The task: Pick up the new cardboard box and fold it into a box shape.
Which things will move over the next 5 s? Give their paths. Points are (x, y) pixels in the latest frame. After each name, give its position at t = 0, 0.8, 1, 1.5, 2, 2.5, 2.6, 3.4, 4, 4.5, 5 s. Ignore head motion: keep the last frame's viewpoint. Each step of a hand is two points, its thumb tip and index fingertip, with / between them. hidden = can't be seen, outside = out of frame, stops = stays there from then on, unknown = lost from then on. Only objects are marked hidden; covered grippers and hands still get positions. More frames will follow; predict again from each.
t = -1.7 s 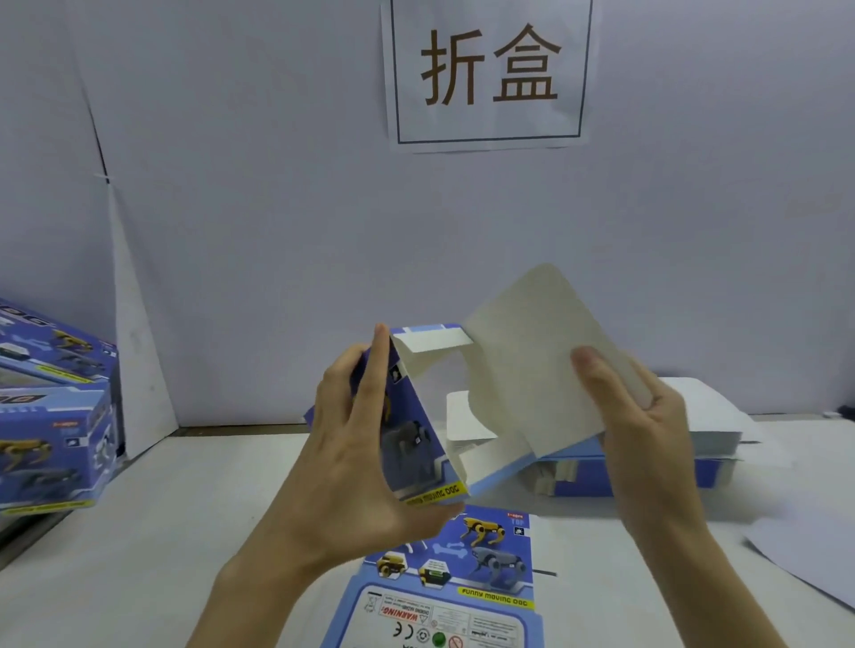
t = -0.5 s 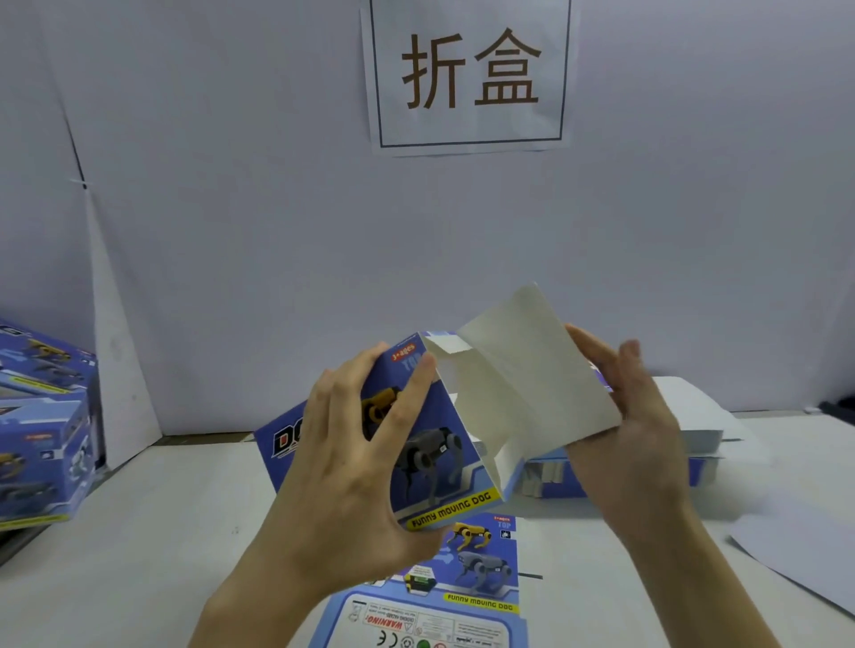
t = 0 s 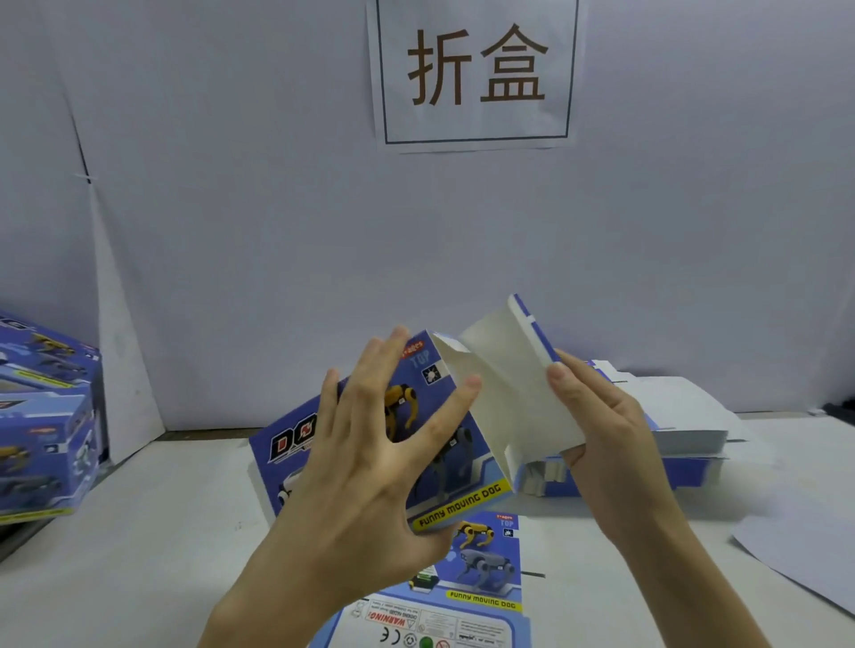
blue robot dog toy box: (398, 434) (369, 431) (358, 416) hidden hidden (246, 441) hidden (354, 459) (398, 515) (409, 518) (416, 503)
left hand: (461, 523)/(460, 372) (448, 490)/(422, 352) (431, 481)/(388, 351) (439, 474)/(385, 316) (438, 472)/(407, 337) (436, 481)/(421, 375) (433, 474)/(425, 366) (396, 481)/(370, 363) (356, 413)/(373, 424) (349, 465)/(373, 450) (349, 426)/(361, 427)
right hand: (554, 373)/(521, 349) (420, 476)/(402, 367) (424, 469)/(420, 378) (434, 441)/(438, 368) (415, 441)/(418, 361) (400, 465)/(403, 370) (401, 469)/(438, 340) (524, 382)/(526, 323) (483, 412)/(474, 375) (514, 400)/(508, 431) (503, 416)/(509, 455)

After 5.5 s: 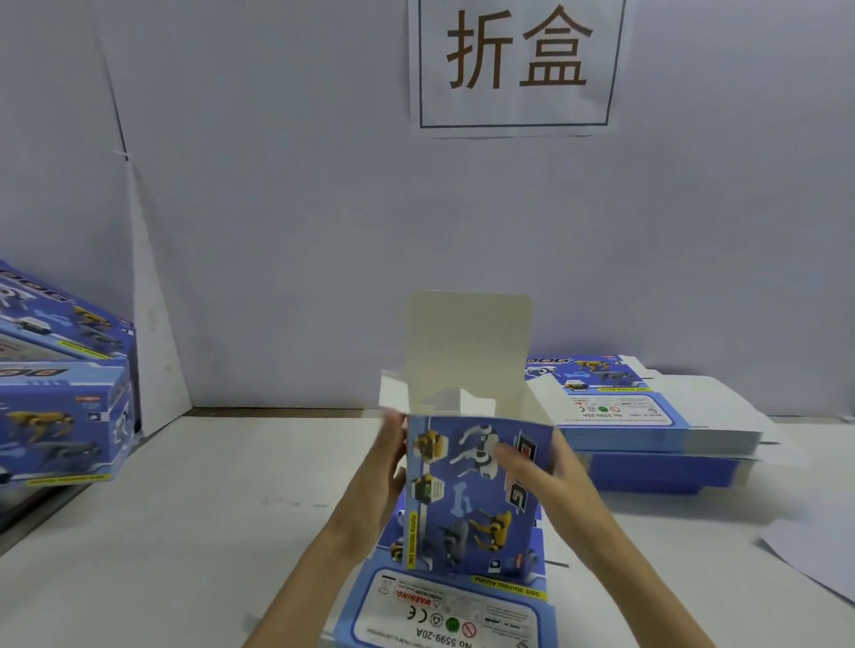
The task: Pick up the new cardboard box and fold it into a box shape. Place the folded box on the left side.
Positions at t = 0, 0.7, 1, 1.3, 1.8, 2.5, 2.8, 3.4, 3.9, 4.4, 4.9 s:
blue robot dog toy box: (474, 481) (448, 389) (462, 364) (390, 314) (28, 209) (217, 398) stops
blue robot dog toy box: (452, 595) (452, 595) (452, 595) (452, 595) (452, 595) (462, 570) (464, 498) (510, 354) (577, 351) (543, 379) (539, 381)
left hand: (417, 414)/(435, 399) (420, 406)/(424, 411) (438, 396)/(420, 360) (345, 380)/(368, 382) (350, 379)/(360, 369) (460, 526)/(428, 471) (409, 409)/(364, 412) (353, 347)/(356, 358) (432, 378)/(420, 324) (444, 407)/(410, 376) (416, 386)/(414, 370)
right hand: (496, 438)/(494, 416) (492, 434)/(522, 349) (482, 428)/(518, 346) (479, 420)/(505, 342) (469, 444)/(458, 383) (497, 520)/(508, 489) (529, 424)/(548, 361) (553, 385)/(563, 354) (538, 387)/(529, 350) (548, 388)/(529, 416) (552, 388)/(542, 397)

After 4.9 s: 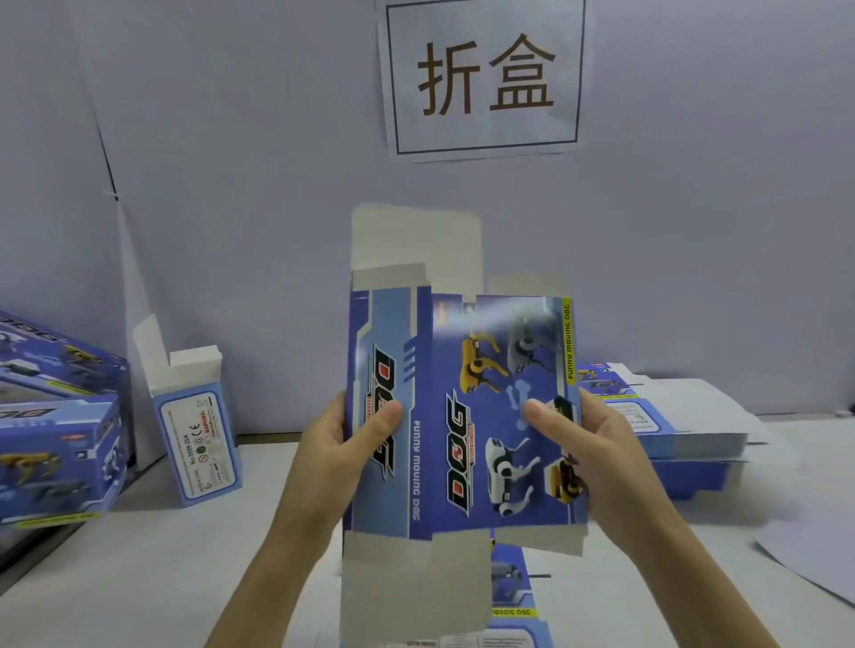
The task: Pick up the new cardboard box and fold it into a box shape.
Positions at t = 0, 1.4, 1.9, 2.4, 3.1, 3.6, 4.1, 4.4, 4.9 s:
blue robot dog toy box: (465, 412) (448, 374) (468, 439) (458, 424) (472, 440) (433, 444) (435, 407) (459, 418) (424, 429)
left hand: (393, 409)/(394, 393) (440, 485)/(382, 418) (423, 493)/(392, 383) (420, 471)/(390, 361) (433, 372)/(417, 376) (373, 393)/(370, 442) (478, 501)/(373, 332) (474, 514)/(392, 335) (461, 519)/(415, 350)
right hand: (526, 404)/(519, 413) (497, 448)/(484, 428) (613, 384)/(501, 375) (507, 413)/(502, 452) (535, 402)/(552, 458) (485, 435)/(478, 460) (483, 398)/(488, 481) (565, 385)/(538, 380) (575, 381)/(576, 347)

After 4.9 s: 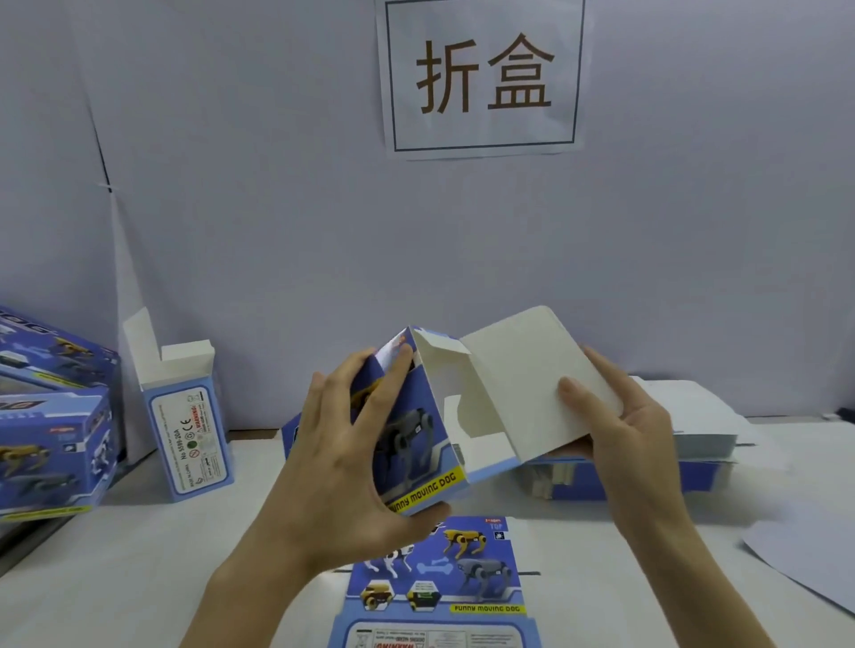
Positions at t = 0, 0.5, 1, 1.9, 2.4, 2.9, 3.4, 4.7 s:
blue robot dog toy box: (414, 425) (401, 432) (397, 429) (383, 435) (443, 356) (414, 373) (449, 419) (434, 455)
left hand: (450, 516)/(407, 347) (472, 510)/(424, 354) (478, 485)/(421, 352) (473, 486)/(415, 343) (465, 439)/(350, 312) (422, 449)/(361, 352) (411, 479)/(386, 372) (348, 375)/(348, 344)
right hand: (567, 380)/(568, 346) (606, 357)/(569, 339) (537, 370)/(516, 365) (427, 458)/(438, 355) (506, 407)/(571, 322) (542, 386)/(523, 341) (539, 391)/(520, 387) (524, 419)/(514, 419)

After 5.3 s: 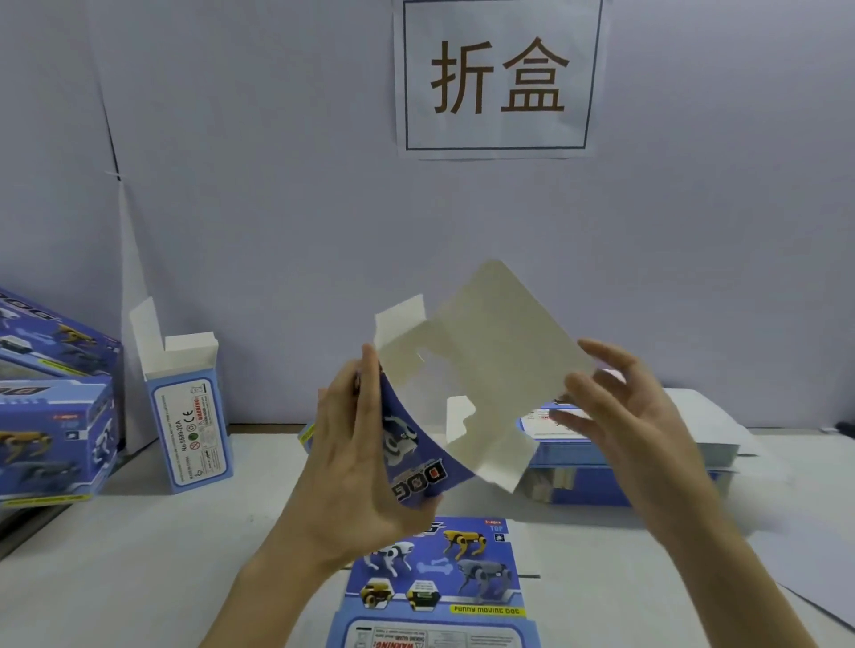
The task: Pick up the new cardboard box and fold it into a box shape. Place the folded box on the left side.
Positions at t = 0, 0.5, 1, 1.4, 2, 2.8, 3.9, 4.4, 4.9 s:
blue robot dog toy box: (187, 421) (187, 421) (187, 421) (187, 421) (187, 421) (187, 421) (194, 415) (236, 370) outside
blue robot dog toy box: (421, 421) (442, 443) (444, 453) (441, 464) (431, 467) (336, 376) hidden hidden hidden
left hand: (446, 499)/(376, 341) (459, 536)/(422, 368) (479, 542)/(438, 360) (489, 555)/(452, 370) (478, 546)/(466, 385) (312, 420)/(303, 382) (184, 380)/(202, 338) (145, 296)/(167, 296) outside/(22, 179)
right hand: (555, 386)/(569, 344) (558, 409)/(545, 411) (574, 395)/(566, 384) (583, 397)/(587, 361) (570, 380)/(554, 375) (361, 482)/(387, 376) (243, 472)/(242, 435) (238, 418)/(263, 394) (257, 373)/(300, 339)

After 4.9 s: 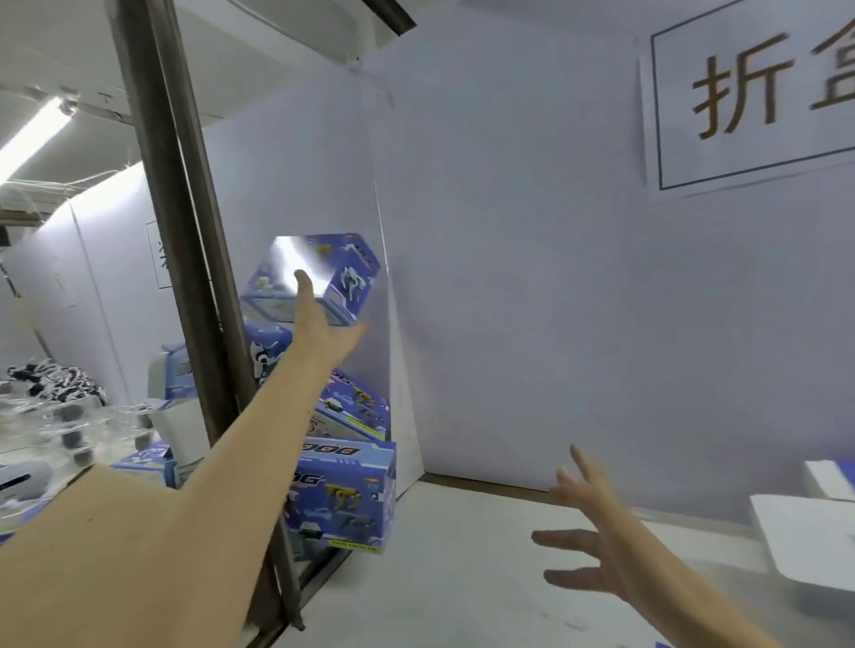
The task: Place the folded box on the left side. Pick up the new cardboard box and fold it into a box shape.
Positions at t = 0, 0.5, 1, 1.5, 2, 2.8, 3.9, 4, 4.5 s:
blue robot dog toy box: (311, 278) (261, 325) hidden hidden hidden hidden hidden hidden hidden
left hand: (315, 268)/(348, 288) outside/(719, 609) outside (673, 466)/(659, 447) (730, 524)/(673, 449) (746, 528)/(698, 446) outside outside outside
right hand: (570, 480)/(579, 425) outside outside outside outside outside outside outside outside

